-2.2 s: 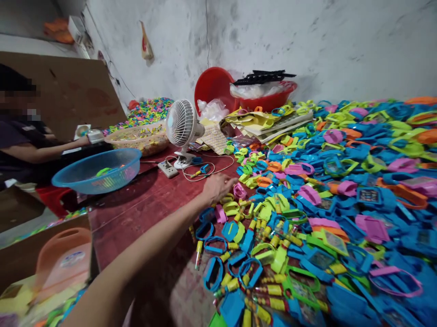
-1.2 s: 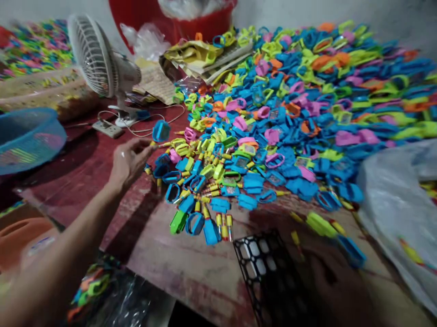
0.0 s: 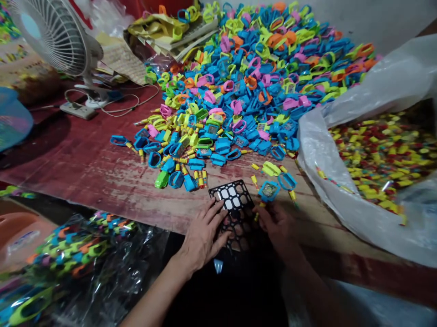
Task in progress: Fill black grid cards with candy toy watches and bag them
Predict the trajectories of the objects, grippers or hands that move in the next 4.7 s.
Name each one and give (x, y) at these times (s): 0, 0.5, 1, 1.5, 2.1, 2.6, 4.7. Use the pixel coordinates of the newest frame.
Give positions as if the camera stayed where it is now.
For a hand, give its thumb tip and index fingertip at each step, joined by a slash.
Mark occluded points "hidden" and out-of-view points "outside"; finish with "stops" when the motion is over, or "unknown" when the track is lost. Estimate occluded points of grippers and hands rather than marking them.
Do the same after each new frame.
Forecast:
black grid card: (236, 216) (233, 224) (234, 217) (233, 216) (232, 206) (237, 205) (236, 197)
blue toy watch: (269, 191) (267, 193) (260, 177) (239, 170) stops
pink toy watch: (166, 111) (166, 111) (166, 111) (166, 111) (166, 111) (166, 111) (164, 82)
left hand: (228, 232)/(230, 211) (220, 227)/(227, 212) (217, 209)/(219, 193) (213, 203)/(216, 183) (210, 207)/(216, 187) (210, 209)/(216, 189) (221, 200)/(220, 187)
right hand: (257, 205)/(256, 209) (253, 200)/(254, 200) (253, 190)/(255, 199) (244, 154)/(239, 158) (207, 116)/(208, 114) (203, 103)/(202, 102) (163, 90)/(163, 74)

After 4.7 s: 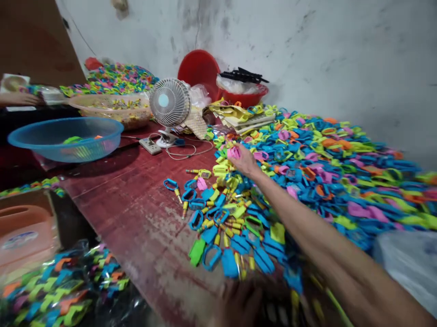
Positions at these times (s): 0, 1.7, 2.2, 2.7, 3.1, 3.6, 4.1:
black grid card: (273, 312) outside stops
pink toy watch: (234, 153) (323, 320) stops
orange toy watch: hidden (222, 160) (238, 199) (263, 244) outside outside outside
orange toy watch: (284, 203) (284, 203) (307, 225) (350, 245) outside outside outside
left hand: (263, 321)/(264, 294) (241, 165)/(237, 165) (262, 208)/(263, 198) (346, 273)/(316, 261) outside outside outside

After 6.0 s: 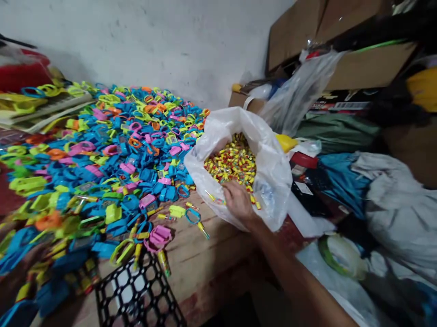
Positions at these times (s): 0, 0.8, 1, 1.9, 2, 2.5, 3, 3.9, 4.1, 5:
black grid card: (137, 298) (137, 298) (137, 298) (137, 298) (137, 298) (137, 298) (137, 298) (137, 298) (137, 298) (140, 318)
orange toy watch: hidden (130, 307) (129, 326) (127, 308) (132, 312) outside outside outside outside (147, 276)
yellow-capped candy tube: hidden hidden (142, 301) (152, 280) (150, 283) (151, 291) (150, 312) (128, 321) (130, 318) (139, 296)

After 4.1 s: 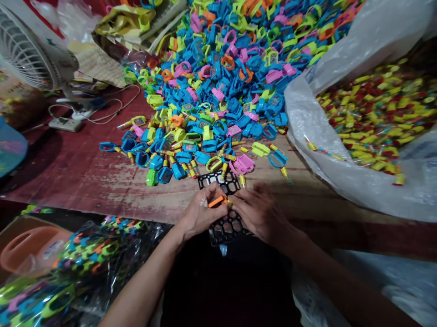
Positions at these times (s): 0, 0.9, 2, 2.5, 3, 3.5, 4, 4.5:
black grid card: (226, 210) (223, 207) (216, 205) (217, 208) (227, 208) (224, 201) (219, 207) (217, 205)
blue toy watch: hidden hidden hidden hidden hidden (229, 155) (221, 172) (211, 186)
pink toy watch: (240, 167) (240, 167) (240, 167) (240, 167) (254, 150) (252, 154) (250, 157) (250, 157)
pink toy watch: (247, 163) (247, 163) (247, 163) (247, 163) (265, 144) (286, 147) stops
orange toy watch: (217, 202) (237, 186) (198, 183) (190, 186) (194, 184) (195, 187) (195, 185) (197, 190)
left hand: (233, 206)/(224, 201) (212, 223)/(212, 207) (195, 197)/(193, 191) (197, 197)/(195, 185) (196, 193)/(198, 184) (197, 192)/(199, 186) (195, 195)/(199, 187) (194, 194)/(199, 187)
right hand: (237, 203)/(229, 202) (227, 196)/(227, 195) (197, 189)/(195, 190) (201, 191)/(195, 184) (256, 165)/(260, 168) (229, 166)/(235, 171) (208, 183)/(208, 186) (211, 190)/(204, 191)

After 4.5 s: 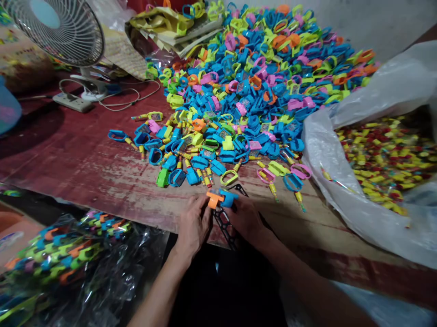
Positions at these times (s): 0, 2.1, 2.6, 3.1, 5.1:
black grid card: (231, 220) (233, 229) (234, 228) (243, 229) (239, 230)
blue toy watch: (228, 198) (222, 192) (221, 192) (215, 191) (212, 192)
pink toy watch: (266, 175) (266, 175) (266, 175) (266, 175) (230, 185)
lime toy watch: (229, 178) (238, 192) (232, 189) (228, 188) (224, 189)
orange toy watch: (214, 200) (212, 196) (212, 196) (206, 195) (202, 197)
left hand: (210, 204)/(215, 197) (220, 201)/(221, 202) (221, 200)/(220, 201) (223, 199)/(218, 195) (216, 200)/(214, 194)
right hand: (227, 202)/(220, 202) (233, 196)/(233, 199) (232, 196)/(229, 197) (263, 189)/(262, 188) (261, 165)/(254, 160)

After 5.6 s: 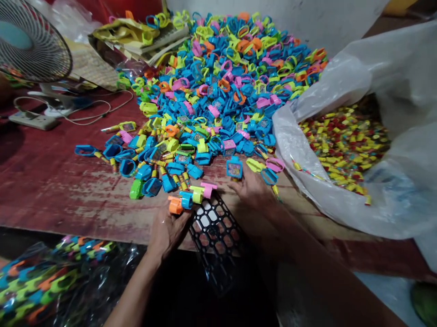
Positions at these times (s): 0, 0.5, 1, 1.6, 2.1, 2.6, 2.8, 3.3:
black grid card: (215, 236) (214, 238) (207, 235) (209, 236) (229, 221) (228, 222) (227, 222) (234, 220)
blue toy watch: (186, 199) (187, 199) (189, 201) (188, 199) (200, 190) (203, 194) (204, 196) (204, 198)
pink toy watch: (208, 190) (209, 189) (212, 191) (209, 190) (217, 180) (221, 182) stops
lime toy watch: (197, 193) (199, 194) (201, 196) (199, 194) (210, 184) (213, 188) stops
orange toy watch: (175, 205) (177, 204) (178, 206) (178, 205) (192, 195) (194, 200) stops
blue toy watch: (234, 169) (228, 178) (224, 187) (219, 186) (227, 176) (229, 178) stops
blue toy watch: (269, 176) (269, 176) (269, 176) (269, 176) (269, 176) (242, 207) (224, 216) (208, 217)
left hand: (192, 205)/(191, 203) (191, 206)/(192, 202) (189, 205)/(192, 208) (189, 206)/(191, 206) (204, 200)/(202, 193) unknown
right hand: (231, 176)/(233, 170) (216, 187)/(217, 185) (219, 193)/(214, 195) (218, 194)/(213, 194) (279, 189)/(276, 190) (233, 215)/(230, 216) (217, 219)/(213, 224) (212, 222)/(206, 222)

